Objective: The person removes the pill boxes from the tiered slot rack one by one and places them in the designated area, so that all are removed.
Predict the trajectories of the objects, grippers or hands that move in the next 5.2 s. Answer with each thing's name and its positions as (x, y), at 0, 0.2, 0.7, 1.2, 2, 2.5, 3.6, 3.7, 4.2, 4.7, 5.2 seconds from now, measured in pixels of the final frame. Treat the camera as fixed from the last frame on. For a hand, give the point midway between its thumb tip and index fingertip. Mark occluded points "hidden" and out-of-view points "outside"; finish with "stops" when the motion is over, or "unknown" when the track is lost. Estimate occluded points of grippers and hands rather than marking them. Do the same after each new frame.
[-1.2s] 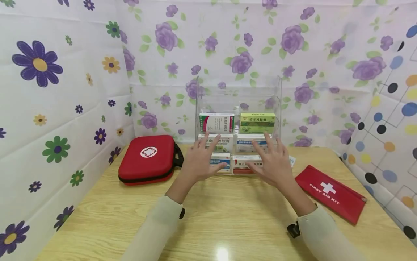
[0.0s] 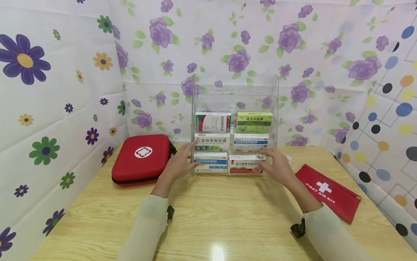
red and white pill box: (247, 165) (247, 165) (246, 165) (246, 165) (248, 162) (249, 155) (235, 177) (235, 177) (231, 184) (229, 186) (227, 184)
right hand: (254, 156) (253, 157) (254, 159) (254, 159) (257, 155) (259, 151) (248, 169) (247, 170) (242, 175) (240, 175) (238, 178)

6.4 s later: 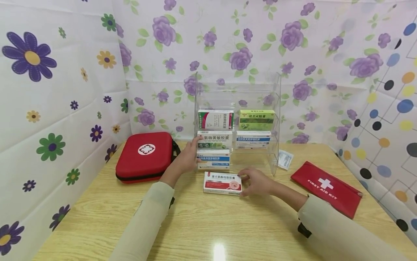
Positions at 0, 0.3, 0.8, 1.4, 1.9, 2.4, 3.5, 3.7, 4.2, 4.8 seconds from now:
red and white pill box: (223, 183) (219, 182) (210, 183) (201, 183) (195, 183) stops
right hand: (236, 183) (231, 184) (223, 184) (215, 183) (209, 184) (210, 180) (222, 155) (222, 155) (223, 155) (227, 152)

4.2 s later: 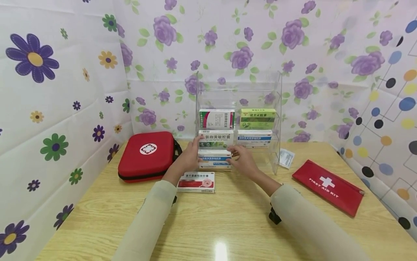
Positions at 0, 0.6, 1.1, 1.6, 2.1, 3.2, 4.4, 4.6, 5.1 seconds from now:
blue and white pill box with orange stripe: (215, 159) (219, 156) (227, 151) (235, 161) (236, 178) (236, 180) stops
right hand: (224, 154) (229, 151) (237, 147) (245, 155) (246, 167) (246, 172) (246, 176) stops

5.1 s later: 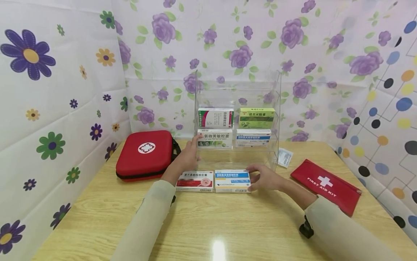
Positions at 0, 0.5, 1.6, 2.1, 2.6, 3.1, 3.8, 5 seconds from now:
right hand: (243, 178) (247, 176) (260, 149) (265, 134) (259, 133) (258, 136) (259, 133) (270, 135)

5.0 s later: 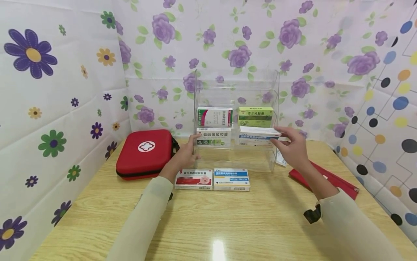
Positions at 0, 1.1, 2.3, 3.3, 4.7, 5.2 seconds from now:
blue and white pill box: (258, 136) (265, 163) (271, 177) (269, 179) stops
right hand: (268, 134) (274, 158) (279, 167) (276, 176) stops

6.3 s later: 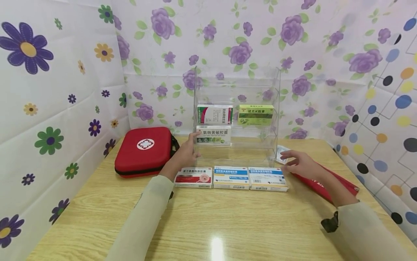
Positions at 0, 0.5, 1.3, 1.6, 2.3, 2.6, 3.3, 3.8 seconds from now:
right hand: (276, 160) (274, 146) (269, 132) (267, 127) (258, 118) (251, 118) (231, 125) (224, 130)

